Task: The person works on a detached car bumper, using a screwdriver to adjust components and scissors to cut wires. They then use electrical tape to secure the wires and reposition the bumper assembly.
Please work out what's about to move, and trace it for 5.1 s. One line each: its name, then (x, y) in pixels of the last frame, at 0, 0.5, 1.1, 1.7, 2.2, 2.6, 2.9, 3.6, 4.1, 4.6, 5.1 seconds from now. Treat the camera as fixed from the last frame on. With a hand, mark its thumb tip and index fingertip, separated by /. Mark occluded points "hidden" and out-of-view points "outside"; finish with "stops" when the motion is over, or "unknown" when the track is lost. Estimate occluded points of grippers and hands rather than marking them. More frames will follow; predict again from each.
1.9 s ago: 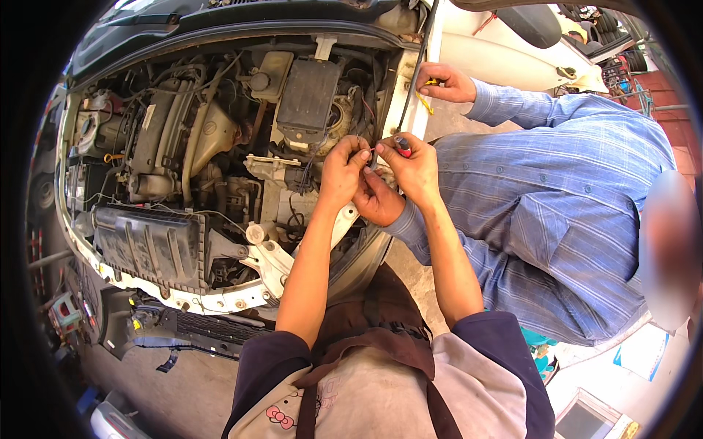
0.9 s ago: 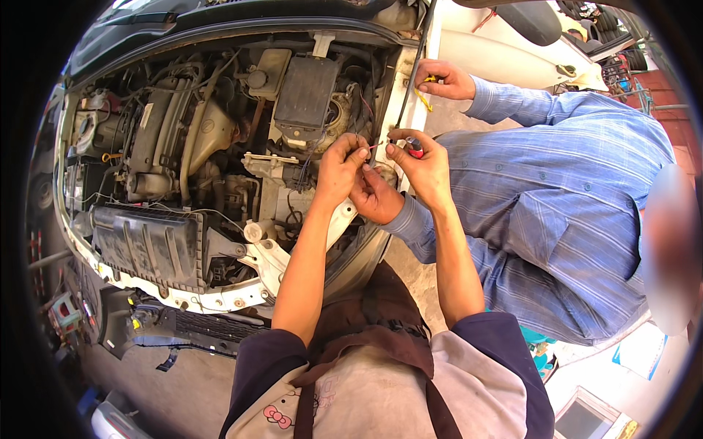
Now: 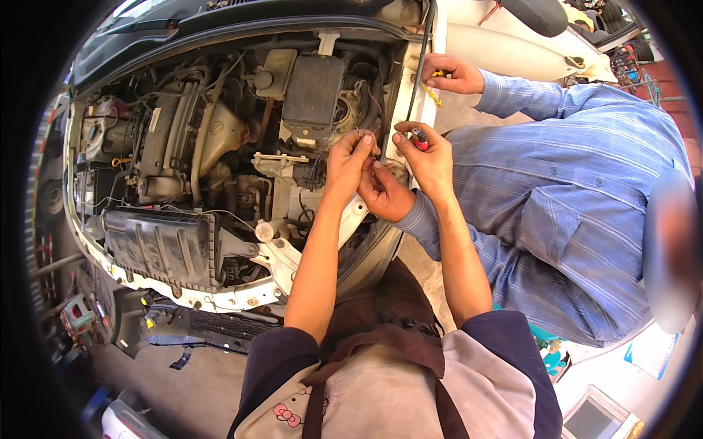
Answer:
red and black handled screwdriver: (418, 139) (408, 137) (410, 135) (402, 137) (399, 146) (395, 151) (399, 146) (408, 134) (446, 156) (446, 191) (453, 152)
short piece of thin red and black wire: (371, 140) (377, 137) (380, 137) (375, 138) (382, 134) (383, 135) (382, 135) (382, 137) (367, 133) (314, 167) (339, 251)
left hand: (369, 136)/(374, 141) (370, 138)/(374, 142) (376, 140)/(376, 144) (376, 141)/(376, 146) (377, 140)/(376, 142) (378, 140)/(377, 141) (376, 140)/(376, 143) (377, 141)/(378, 146) (362, 125)/(368, 133) (329, 159)/(323, 159) (321, 202)/(304, 200)
right hand: (395, 137)/(399, 128) (385, 133)/(384, 132) (387, 129)/(386, 134) (383, 131)/(384, 136) (403, 132)/(393, 140) (399, 134)/(393, 144) (403, 123)/(391, 134) (392, 127)/(386, 135) (428, 144)/(421, 154) (435, 184)/(428, 183) (458, 141)/(448, 151)

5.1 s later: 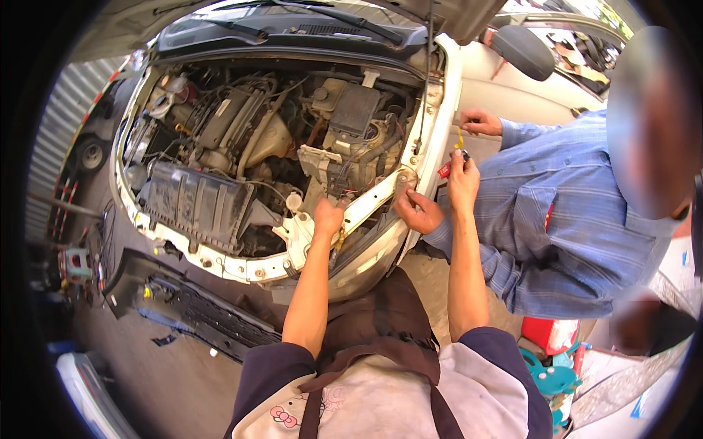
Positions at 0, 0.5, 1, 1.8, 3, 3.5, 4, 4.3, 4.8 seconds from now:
red and black handled screwdriver: (454, 164) (444, 178) (375, 279) hidden hidden hidden hidden hidden hidden
short piece of thin red and black wire: (351, 244) (359, 318) (367, 379) hidden hidden hidden hidden hidden hidden
left hand: (344, 203)/(330, 201) (344, 316)/(341, 311) (383, 377)/(377, 373) (423, 409)/(420, 408) outside outside outside outside outside
right hand: (456, 153)/(450, 165) (434, 179)/(441, 181) (365, 287)/(362, 279) (417, 419)/(411, 416) outside outside outside outside outside

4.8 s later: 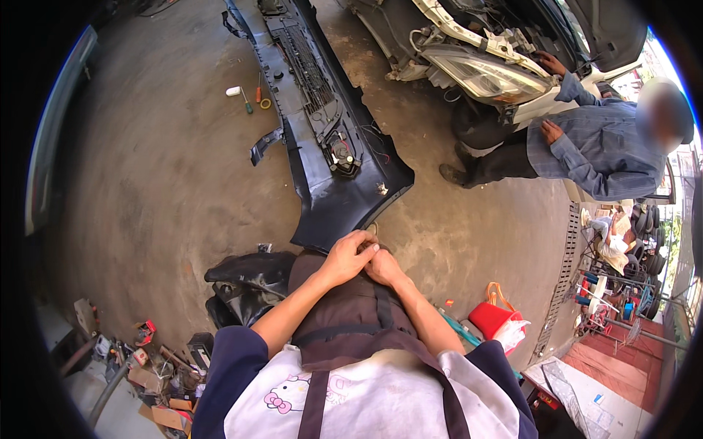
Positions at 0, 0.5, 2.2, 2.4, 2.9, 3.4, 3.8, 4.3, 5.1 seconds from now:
short piece of thin red and black wire: hidden (385, 210) (347, 159) (347, 164) (352, 167) (368, 172) (372, 170) hidden hidden
left hand: (376, 247)/(374, 240) (350, 221)/(345, 219) (333, 160)/(335, 164) (332, 164)/(334, 167) (332, 159)/(333, 164) (333, 156)/(333, 160) (338, 163)/(336, 167) stops
right hand: (361, 256)/(363, 256) (388, 204)/(384, 204) (348, 159)/(348, 160) (350, 158)/(348, 160) (355, 161)/(353, 164) (365, 172)/(366, 175) (366, 171)/(375, 171) (344, 166)/(348, 171) (342, 166)/(348, 170)

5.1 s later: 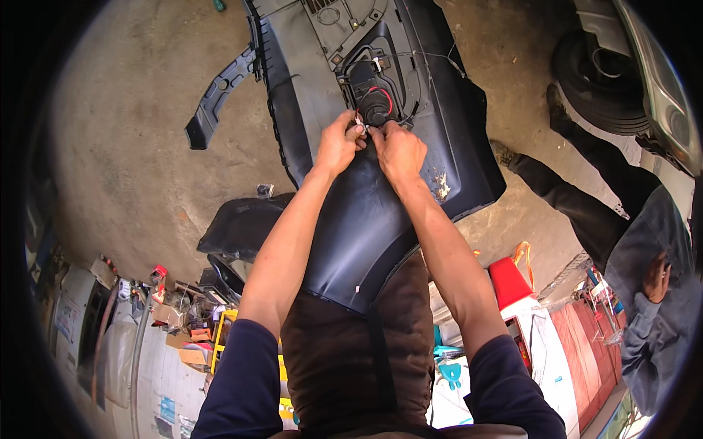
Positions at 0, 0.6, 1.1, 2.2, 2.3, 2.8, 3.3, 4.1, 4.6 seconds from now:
left hand: (360, 127)/(362, 120) (359, 122)/(363, 125) (362, 118)/(361, 135) (360, 122)/(363, 127) (360, 120)/(362, 126) (371, 131)/(361, 128) (374, 126)/(362, 129) (359, 114)/(367, 133) (357, 116)/(366, 141)

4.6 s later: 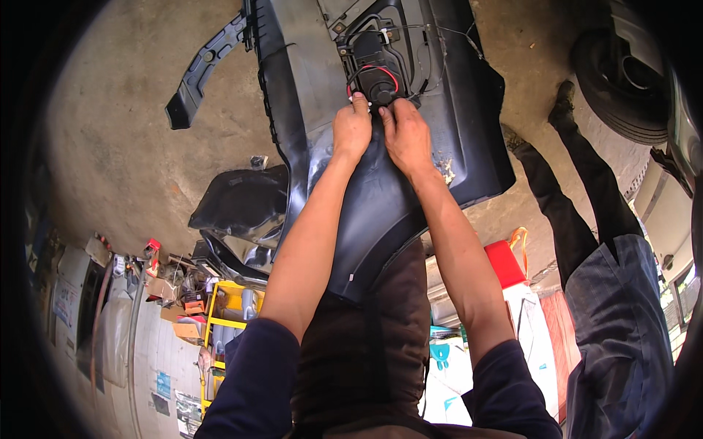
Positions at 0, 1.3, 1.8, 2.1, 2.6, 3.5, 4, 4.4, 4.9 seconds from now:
left hand: (359, 91)/(368, 118) (363, 92)/(366, 100) (372, 102)/(367, 103) (369, 98)/(372, 107) (362, 86)/(365, 109) (358, 91)/(357, 106) (360, 90)/(356, 105) (358, 87)/(358, 105) (355, 95)/(362, 111)
right hand: (385, 109)/(394, 113) (384, 108)/(396, 112) (385, 107)/(397, 111) (387, 108)/(397, 113) (382, 122)/(385, 133) (362, 103)/(346, 110) (368, 107)/(349, 117) (363, 106)/(350, 116) (362, 114)/(361, 122)

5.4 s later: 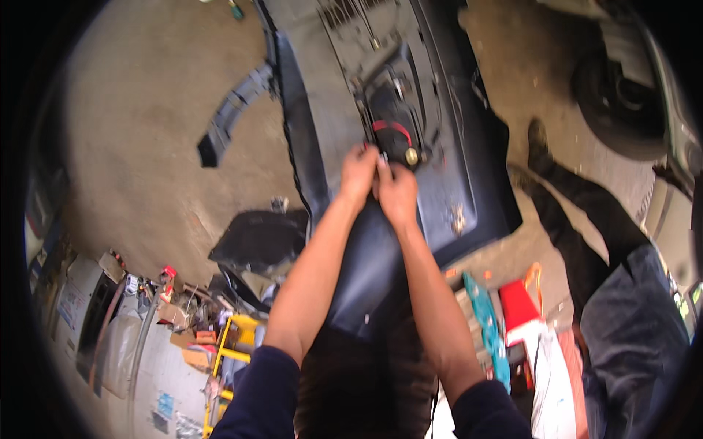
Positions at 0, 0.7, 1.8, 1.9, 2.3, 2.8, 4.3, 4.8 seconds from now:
black car bumper: (373, 82) (373, 82) (374, 68) (375, 70) (376, 71) (382, 76) (410, 81) (458, 119)
white connector with red and black leads: (381, 157) (386, 155) (379, 153) (376, 155) (383, 156) (411, 197) (390, 176) (332, 152)
left hand: (376, 151)/(379, 157) (403, 155)/(390, 154) (399, 154)/(378, 166) (394, 153)/(377, 169) (398, 159)/(378, 165) (416, 182)/(401, 194) (395, 158)/(395, 178) (342, 136)/(332, 140)
right hand: (380, 161)/(379, 176) (417, 203)/(418, 206) (418, 271)/(423, 267) (417, 272)/(422, 268) (419, 270)/(428, 269) (417, 270)/(428, 263) (408, 269)/(412, 257) (401, 301)/(401, 293)

